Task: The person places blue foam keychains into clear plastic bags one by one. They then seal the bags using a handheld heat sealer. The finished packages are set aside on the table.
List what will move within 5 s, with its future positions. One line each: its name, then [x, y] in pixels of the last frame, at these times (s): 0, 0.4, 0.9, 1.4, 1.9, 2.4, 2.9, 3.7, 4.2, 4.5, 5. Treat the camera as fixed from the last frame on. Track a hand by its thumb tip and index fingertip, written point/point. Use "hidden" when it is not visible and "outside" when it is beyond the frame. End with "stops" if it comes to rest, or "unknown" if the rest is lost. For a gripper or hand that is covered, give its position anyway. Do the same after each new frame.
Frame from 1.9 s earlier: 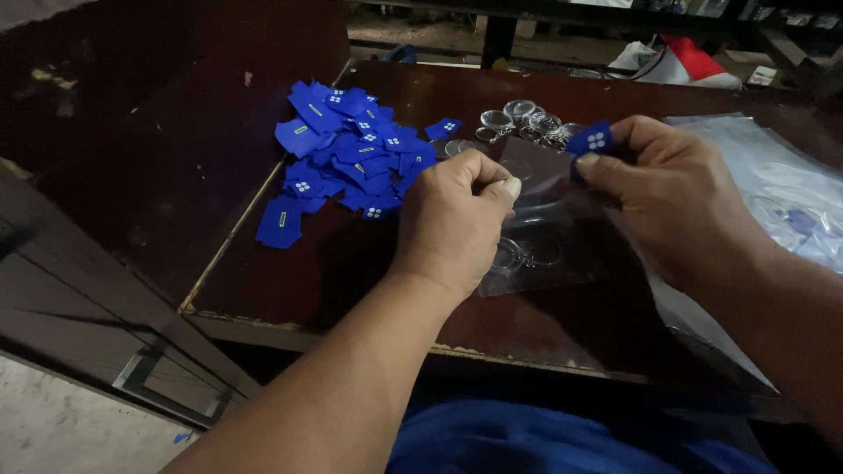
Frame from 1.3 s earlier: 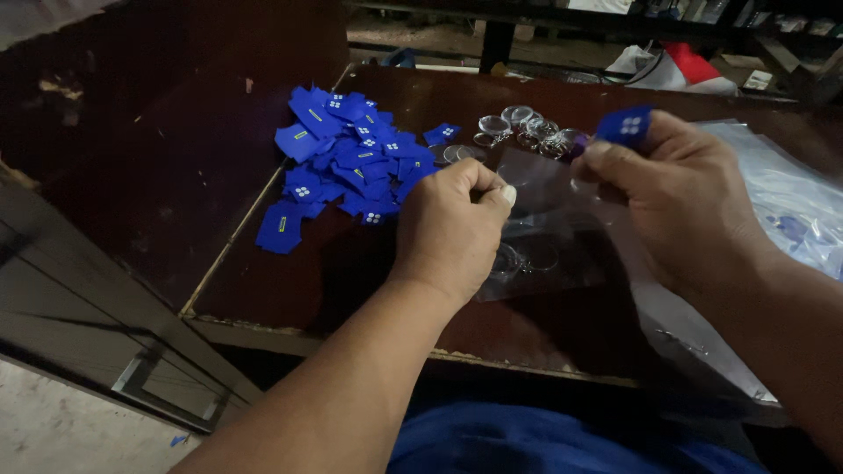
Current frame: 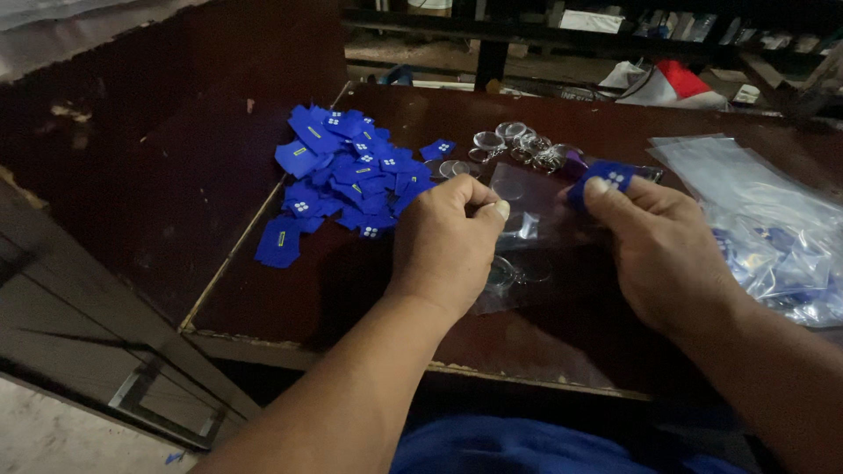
clear plastic bag containing a keyring: [529, 240] [528, 240] [527, 239] [525, 235] [516, 231] [517, 228] [519, 229] [518, 229] [518, 229] [521, 230] [526, 235]
blue shirt-shaped foam piece with white dots: [602, 180] [595, 330] [595, 330] [595, 330] [595, 330] [595, 330] [595, 330] [595, 330] [638, 410] [608, 345] [606, 302]
left hand: [502, 208]/[500, 219] [501, 205]/[501, 218] [501, 204]/[501, 220] [493, 197]/[496, 210] [478, 186]/[484, 193] [478, 189]/[479, 199] [478, 190]/[481, 201] stops
right hand: [589, 185]/[567, 196] [601, 180]/[576, 192] [582, 193]/[570, 201] [599, 179]/[576, 181] [612, 171]/[609, 178] [591, 253]/[568, 253] [596, 283]/[571, 279] [601, 354]/[567, 286] [624, 382]/[567, 286] [611, 319]/[579, 289] [614, 311]/[613, 298]

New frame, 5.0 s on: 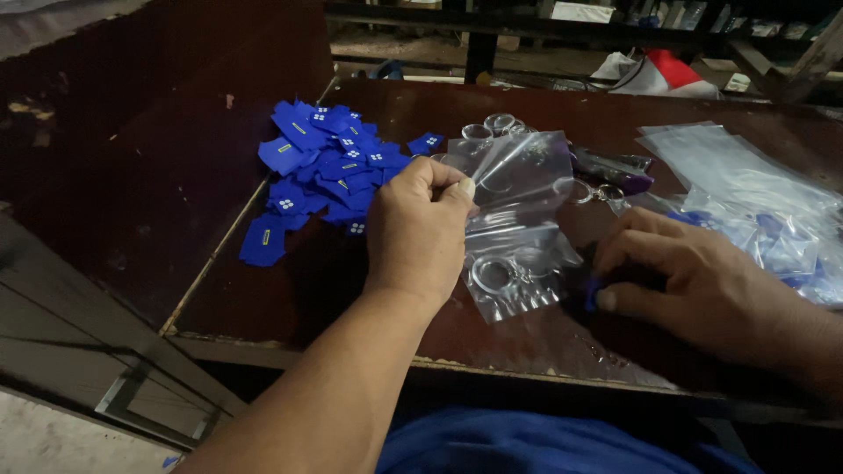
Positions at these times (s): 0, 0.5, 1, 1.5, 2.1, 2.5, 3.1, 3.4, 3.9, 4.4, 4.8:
blue shirt-shaped foam piece with white dots: [594, 292] [617, 253] [632, 133] [587, 107] [603, 80] [554, 149] [556, 150] [566, 142] [567, 141] [570, 155] [573, 149]
left hand: [466, 186]/[470, 197] [465, 187]/[469, 197] [474, 190]/[475, 201] [479, 192]/[482, 204] [480, 194]/[482, 203] [485, 194]/[482, 207] [485, 190]/[482, 210] [488, 190]/[483, 208] [487, 192]/[484, 212] stops
right hand: [604, 301]/[602, 288] [622, 262]/[611, 249] [645, 131]/[641, 111] [590, 103]/[587, 94] [587, 88]/[597, 81] [548, 161]/[544, 162] [547, 167]/[549, 154] [553, 153]/[559, 145] [562, 161]/[556, 149] [554, 175]/[549, 175] [559, 168]/[553, 159]

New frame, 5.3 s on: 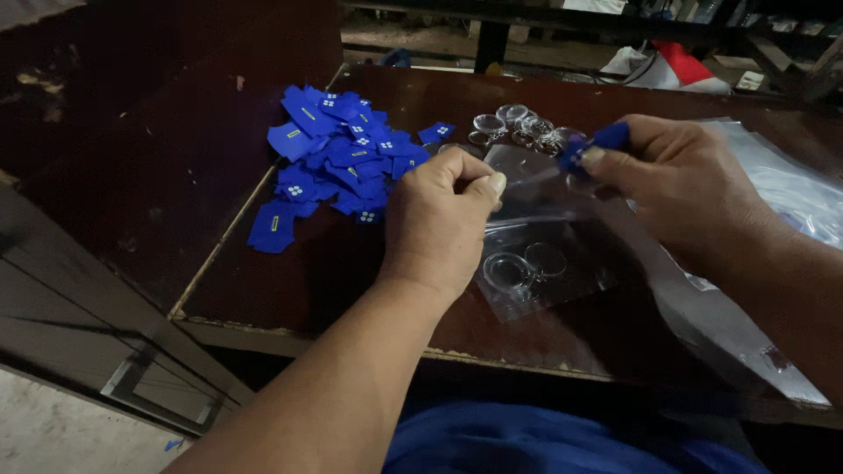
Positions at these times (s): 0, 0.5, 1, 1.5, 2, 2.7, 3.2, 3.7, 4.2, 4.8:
blue shirt-shaped foam piece with white dots: [591, 146] [575, 161] [596, 130] [584, 148] [584, 135] [582, 156] [568, 173] [587, 142] [575, 168] [579, 149]
left hand: [499, 180]/[500, 192] [500, 180]/[499, 192] [495, 181]/[498, 193] [515, 190]/[505, 209] [504, 183]/[506, 200] stops
right hand: [586, 156]/[580, 176] [565, 180]/[557, 183] [588, 138]/[578, 144] [577, 165]/[582, 167] [584, 145]/[572, 155] [584, 165]/[574, 190] [564, 181]/[560, 207] [591, 128]/[581, 171] [567, 168]/[556, 191] [589, 140]/[568, 161]

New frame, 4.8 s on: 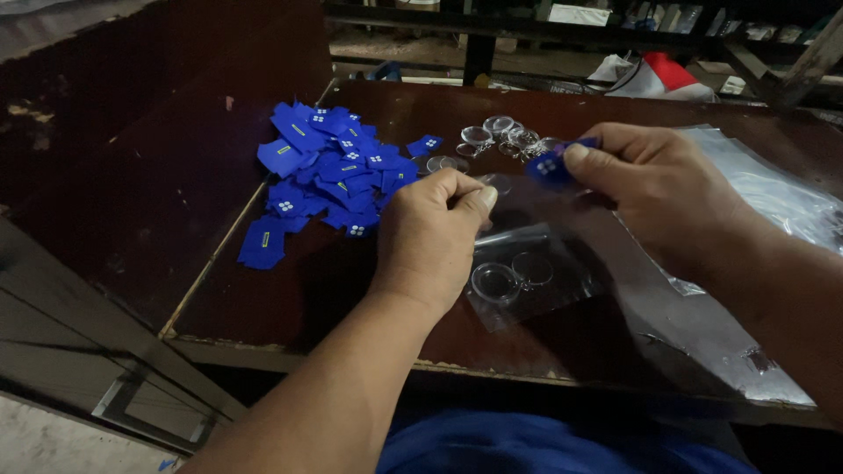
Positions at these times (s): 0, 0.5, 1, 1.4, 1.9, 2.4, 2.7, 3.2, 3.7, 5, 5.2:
blue shirt-shaped foam piece with white dots: [558, 162] [573, 163] [554, 175] [574, 187] [565, 175] [583, 184] [576, 188] [585, 183] [580, 187] stops
left hand: [490, 193]/[493, 211] [488, 194]/[490, 210] [489, 194]/[492, 212] [491, 197]/[494, 215] [491, 198]/[492, 216] [500, 200]/[498, 215] [495, 209]/[498, 215] [495, 213]/[498, 223] [495, 214]/[499, 224] [503, 212]/[506, 222] [501, 214]/[507, 220]
right hand: [567, 153]/[549, 173] [577, 158]/[556, 150] [562, 171]/[550, 177] [585, 177]/[580, 190] [580, 171]/[571, 175] [568, 192]/[566, 187] [568, 193]/[567, 188] [579, 189]/[585, 186] [585, 186]/[582, 189] [564, 200]/[559, 196] [576, 188]/[565, 192]

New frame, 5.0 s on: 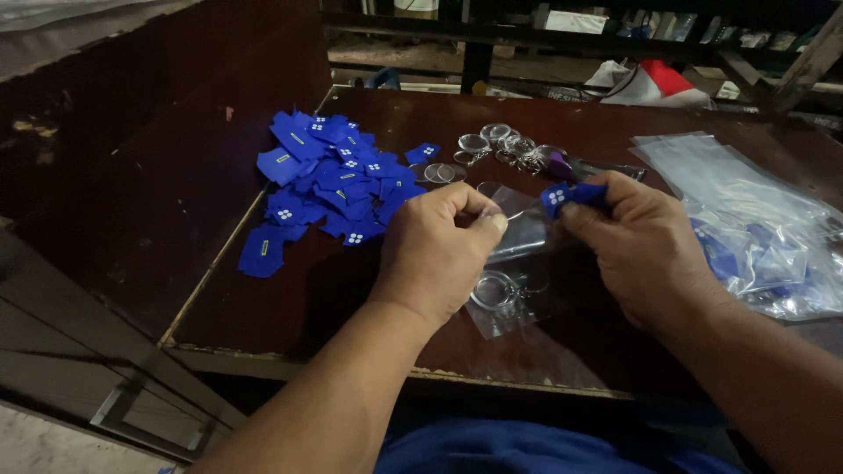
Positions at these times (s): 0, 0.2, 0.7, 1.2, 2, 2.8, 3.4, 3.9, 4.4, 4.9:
blue shirt-shaped foam piece with white dots: [570, 198] [569, 193] [568, 195] [548, 213] [565, 321] [565, 321] [565, 321] [565, 321] [603, 260] [614, 195]
left hand: [498, 221]/[502, 231] [496, 223]/[502, 229] [494, 226]/[499, 226] [494, 221]/[499, 229] [486, 216]/[492, 214] [479, 210]/[485, 212] [481, 212]/[487, 216] [481, 209]/[480, 215] [479, 210]/[482, 218] [482, 214]/[489, 216]
right hand: [559, 208]/[554, 205] [570, 197]/[560, 201] [568, 203]/[565, 192] [551, 216]/[541, 213] [588, 185]/[565, 183] [552, 283]/[542, 271] [611, 209]/[589, 209] [591, 229]/[597, 220] [604, 276]/[579, 242] [627, 197]/[616, 199]

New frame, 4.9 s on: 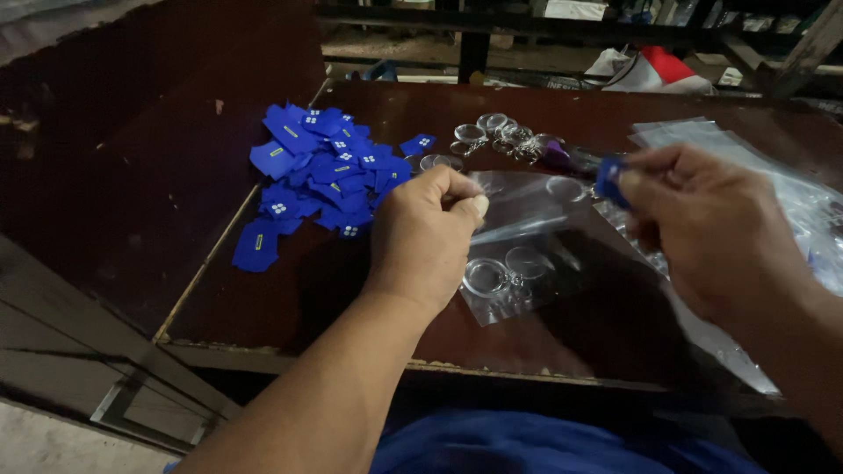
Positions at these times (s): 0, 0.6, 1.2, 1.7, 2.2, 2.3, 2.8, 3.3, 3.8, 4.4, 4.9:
blue shirt-shaped foam piece with white dots: [611, 182] [557, 125] [537, 162] [549, 150] [548, 158] [548, 168] [542, 161] [545, 160] [542, 163] [541, 157] [490, 184]
right hand: [625, 184]/[614, 186] [566, 131]/[574, 124] [542, 178]/[539, 164] [557, 156]/[562, 160] [554, 167]/[559, 168] [552, 176]/[563, 170] [549, 172]/[556, 171] [556, 164]/[553, 171] [549, 169]/[547, 178] [555, 178]/[543, 144] [543, 185]/[533, 171]

